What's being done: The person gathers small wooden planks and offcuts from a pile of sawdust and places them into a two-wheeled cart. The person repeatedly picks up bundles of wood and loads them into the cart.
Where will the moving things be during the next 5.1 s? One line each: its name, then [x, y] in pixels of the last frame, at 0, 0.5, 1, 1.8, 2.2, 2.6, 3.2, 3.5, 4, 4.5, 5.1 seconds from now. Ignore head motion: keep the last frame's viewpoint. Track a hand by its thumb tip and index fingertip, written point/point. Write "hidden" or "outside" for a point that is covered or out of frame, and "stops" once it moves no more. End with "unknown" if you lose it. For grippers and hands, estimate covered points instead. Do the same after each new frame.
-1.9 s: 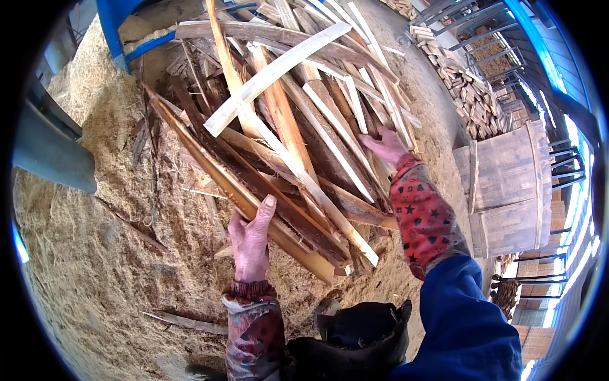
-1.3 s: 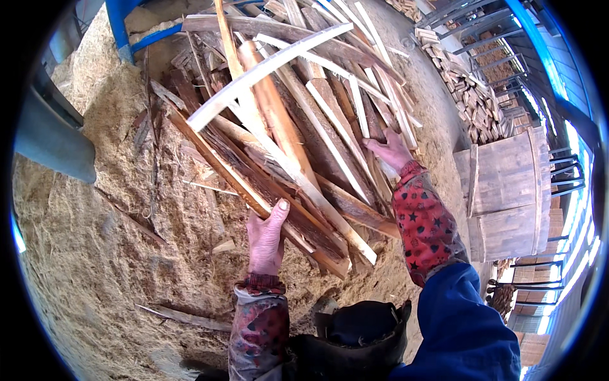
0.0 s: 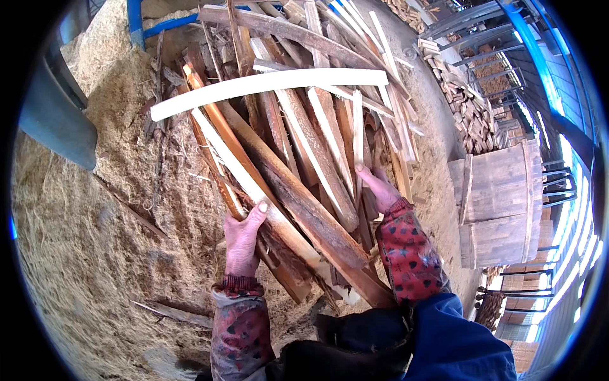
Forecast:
large bundle of wood offcuts: [295, 176] [309, 182] [320, 210] [347, 308] [347, 364] outside outside outside hidden hidden hidden
left hand: [266, 203]/[254, 196] [281, 195]/[260, 189] [297, 236]/[270, 233] outside/[275, 350] outside unknown
right hand: [359, 165]/[367, 164] [358, 168]/[358, 166] [380, 199]/[368, 199] [416, 293]/[408, 284] [424, 355]/[421, 339] outside outside unknown

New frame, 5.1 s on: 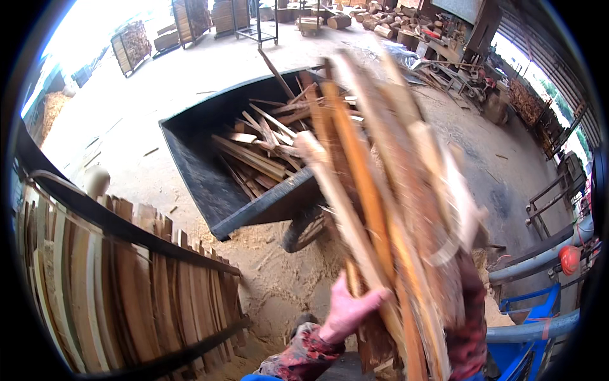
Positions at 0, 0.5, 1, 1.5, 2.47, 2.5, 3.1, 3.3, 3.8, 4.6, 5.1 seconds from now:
large bundle of wood offcuts: [390, 214] [266, 152] [266, 152] [266, 152] [266, 152] [266, 152] hidden hidden hidden hidden hidden
pale brown plank: hidden hidden hidden hidden hidden hidden [435, 367] [435, 367] [435, 367] [431, 367] [401, 351]
left hand: [386, 291]/[371, 266] [226, 211]/[216, 206] [289, 217]/[295, 222] [312, 203]/[324, 208] [371, 324]/[367, 325] [370, 336]/[366, 338] [368, 374]/[365, 373] [368, 365]/[366, 365] [380, 328]/[377, 328] [388, 299]/[384, 299] [389, 306]/[385, 302]
right hand: [444, 251]/[433, 242] [354, 202]/[360, 189] [360, 369]/[361, 373] outside outside outside outside outside outside [408, 378]/[415, 380] [373, 366]/[380, 368]

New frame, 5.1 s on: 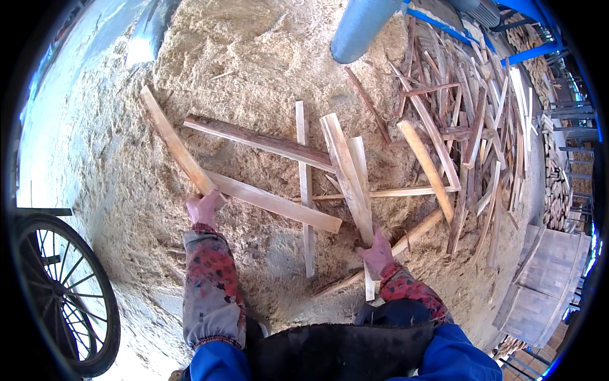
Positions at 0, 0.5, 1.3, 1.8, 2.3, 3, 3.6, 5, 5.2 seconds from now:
bundle of pale planks and bark slabs: hidden [300, 123] [272, 204] [277, 208] [272, 209] [282, 217] [287, 215] [301, 222] [297, 222]
long orange-tan plank: [178, 148] [242, 199] [261, 209] [267, 206] [264, 208] [278, 215] [279, 212] [277, 219] [281, 220]
pale brown plank: [348, 179] [290, 118] [292, 189] [300, 198] [300, 198] hidden hidden hidden hidden
short yellow plank: [428, 169] [428, 169] [428, 169] [424, 175] [412, 209] [376, 255] [363, 266] [358, 261] hidden
left hand: [216, 187]/[211, 190] [276, 228]/[279, 229] [293, 241]/[283, 235] [289, 236]/[283, 233] [287, 243]/[284, 237] [297, 247]/[298, 243] [299, 248]/[300, 242] [296, 252]/[297, 244] [301, 253]/[304, 244]
right hand: [360, 248]/[373, 227] [347, 185]/[351, 162] [316, 271]/[326, 240] [405, 199]/[416, 167] [406, 223]/[416, 211] [362, 269]/[376, 262] [414, 230]/[415, 232] [361, 262]/[373, 237] [358, 265]/[367, 250]

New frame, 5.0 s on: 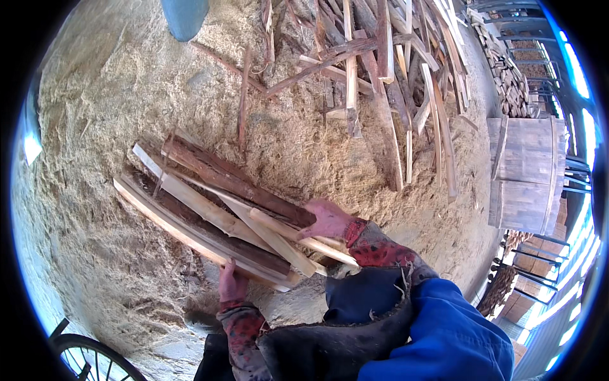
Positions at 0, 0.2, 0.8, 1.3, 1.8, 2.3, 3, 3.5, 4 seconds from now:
bundle of pale planks and bark slabs: [233, 217] [228, 220] [236, 214] [246, 205] [235, 280] outside hidden hidden hidden
long orange-tan plank: [192, 238] [196, 239] [201, 231] [201, 231] [183, 321] hidden hidden hidden hidden
left hand: [230, 259]/[231, 248] [234, 258]/[237, 245] [239, 255]/[240, 245] [238, 245]/[249, 235] [224, 351]/[243, 320] unknown
right hand: [300, 240]/[306, 204] [296, 248]/[304, 222] [293, 262]/[288, 235] [315, 259]/[302, 216] outside/[314, 327] outside unknown

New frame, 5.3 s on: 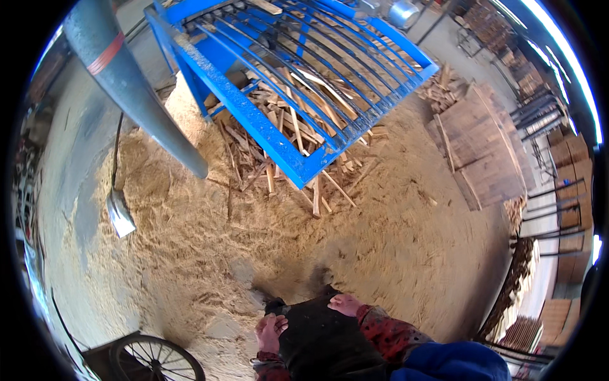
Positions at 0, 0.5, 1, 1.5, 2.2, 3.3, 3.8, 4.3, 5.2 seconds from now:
long thin pointed slat: hidden hidden [316, 183] [307, 194] [246, 175] [265, 192] [268, 189] [267, 190] [265, 184]
pale slat with reddish bark: hidden hidden [269, 152] [269, 152] [277, 150] [324, 159] [278, 186] stops
flat brown plank: hidden hidden hidden hidden hidden [325, 176] [327, 168] [328, 171] [280, 145]
left hand: [272, 315]/[275, 316] [286, 306]/[290, 305] [238, 245]/[240, 244] [292, 210]/[295, 213] [253, 194]/[252, 194] [271, 195]/[268, 198] [274, 193]/[273, 192] [274, 193]/[273, 192] [272, 188]/[271, 189]
right hand: [328, 305]/[335, 305] [338, 256]/[342, 256] [324, 208]/[332, 202] [312, 214]/[315, 212] [273, 159]/[286, 150] [332, 184]/[336, 183] [321, 163]/[330, 164] [329, 202]/[336, 193] [295, 169]/[300, 163]

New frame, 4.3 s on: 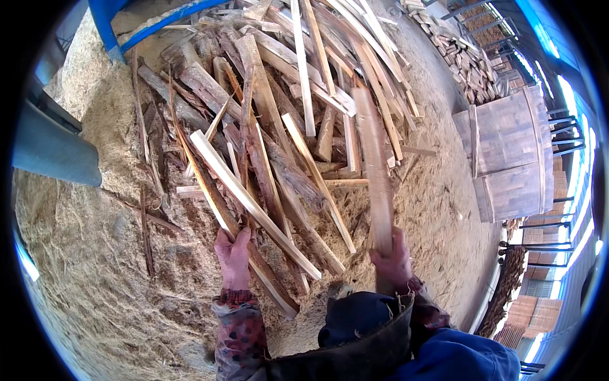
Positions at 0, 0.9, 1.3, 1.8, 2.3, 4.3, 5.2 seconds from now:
bundle of bark-covered slats: hidden [257, 190] [256, 184] [250, 195] [228, 221] hidden hidden
long thin pointed slat: [228, 227] [223, 207] [221, 203] [216, 220] [205, 251] hidden hidden
pale slat with reddish bark: [251, 207] [251, 207] [258, 208] [248, 229] [241, 271] hidden hidden
flat brown plank: [379, 181] [265, 104] [263, 98] [256, 146] hidden hidden hidden
left hand: [246, 227]/[243, 223] [240, 215]/[238, 213] [240, 203]/[229, 202] [244, 220]/[218, 229] [238, 269]/[233, 261] unknown
right hand: [372, 248]/[385, 227] [300, 167]/[307, 152] [286, 166]/[295, 141] [277, 219]/[286, 186] [273, 260]/[274, 226] unknown

